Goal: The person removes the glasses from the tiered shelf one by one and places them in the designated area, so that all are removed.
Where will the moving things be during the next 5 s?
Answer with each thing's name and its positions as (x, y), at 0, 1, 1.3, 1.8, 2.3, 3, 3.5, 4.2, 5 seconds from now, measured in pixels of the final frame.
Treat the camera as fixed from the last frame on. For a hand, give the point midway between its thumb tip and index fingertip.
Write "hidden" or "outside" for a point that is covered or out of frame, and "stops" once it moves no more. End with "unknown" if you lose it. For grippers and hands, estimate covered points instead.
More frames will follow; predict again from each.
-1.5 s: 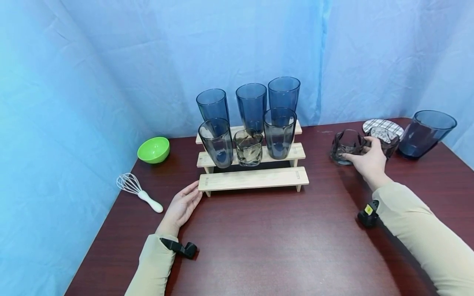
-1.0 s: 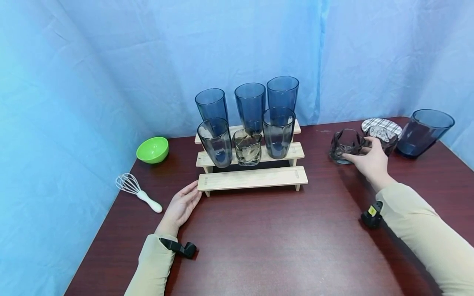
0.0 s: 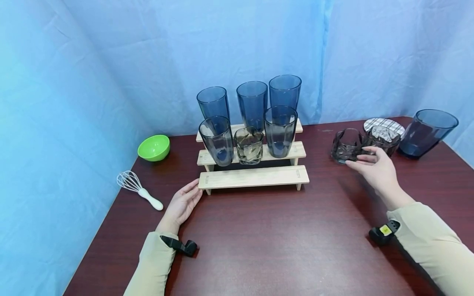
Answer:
tall smoky gray glass: (281, 132) (281, 132) (281, 132) (281, 132) (281, 132) (281, 132) (280, 132) (283, 137) (294, 144)
right hand: (357, 153) (326, 143) (319, 139) (308, 131) (294, 125) (287, 122) (286, 122) (290, 127) (300, 138)

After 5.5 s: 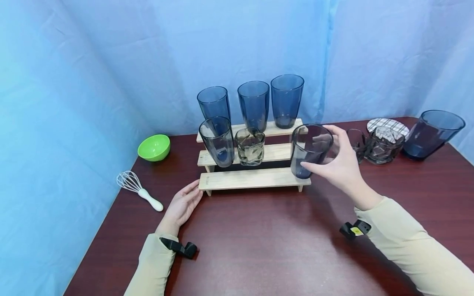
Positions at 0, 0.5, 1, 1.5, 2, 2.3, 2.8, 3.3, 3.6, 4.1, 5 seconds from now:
tall smoky gray glass: (309, 151) (328, 155) (332, 162) (328, 155) (325, 151) (325, 148) (324, 144) (323, 142) stops
right hand: (316, 145) (333, 147) (336, 153) (334, 149) (332, 142) (331, 140) (332, 136) (330, 134) (328, 134) (330, 132) (334, 144)

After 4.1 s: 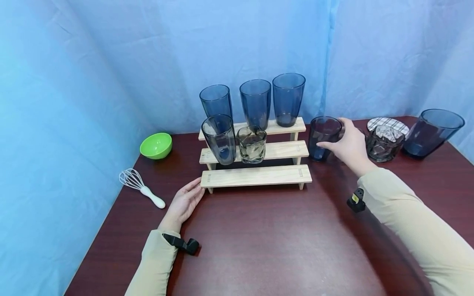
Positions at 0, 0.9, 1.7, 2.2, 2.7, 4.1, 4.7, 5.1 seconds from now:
right hand: (331, 131) (335, 142) (307, 149) (286, 149) (271, 144) (256, 141) stops

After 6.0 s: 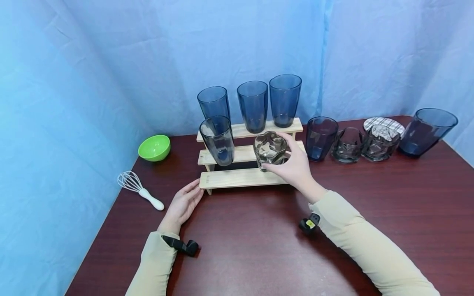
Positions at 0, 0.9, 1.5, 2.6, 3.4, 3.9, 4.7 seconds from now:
short faceted gray glass: (271, 151) (305, 162) (343, 161) (404, 161) (426, 167) (432, 166) (437, 166)
right hand: (272, 149) (307, 158) (343, 157) (408, 154) (425, 158) (434, 158) (441, 156)

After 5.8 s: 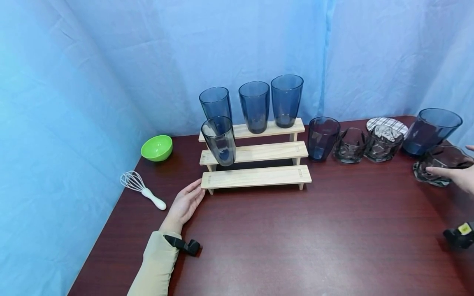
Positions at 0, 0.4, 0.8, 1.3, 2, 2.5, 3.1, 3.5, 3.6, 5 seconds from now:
right hand: (453, 154) (449, 145) (416, 146) (374, 148) (326, 150) (294, 148) (264, 142) (248, 140) (243, 139) (226, 136)

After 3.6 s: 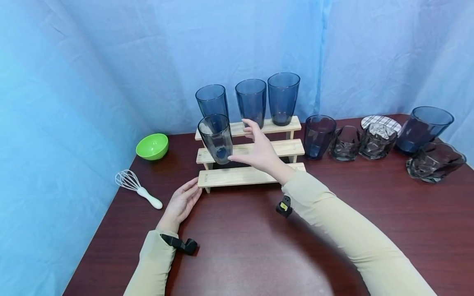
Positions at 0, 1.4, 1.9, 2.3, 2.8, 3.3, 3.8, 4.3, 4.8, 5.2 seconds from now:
tall smoky gray glass: (216, 139) (216, 139) (217, 142) (221, 145) (236, 159) (263, 162) (296, 162) (329, 162) (366, 160) (386, 158)
right hand: (240, 138) (223, 134) (224, 136) (228, 138) (244, 155) (272, 157) (303, 158) (336, 157) (375, 151) (394, 149)

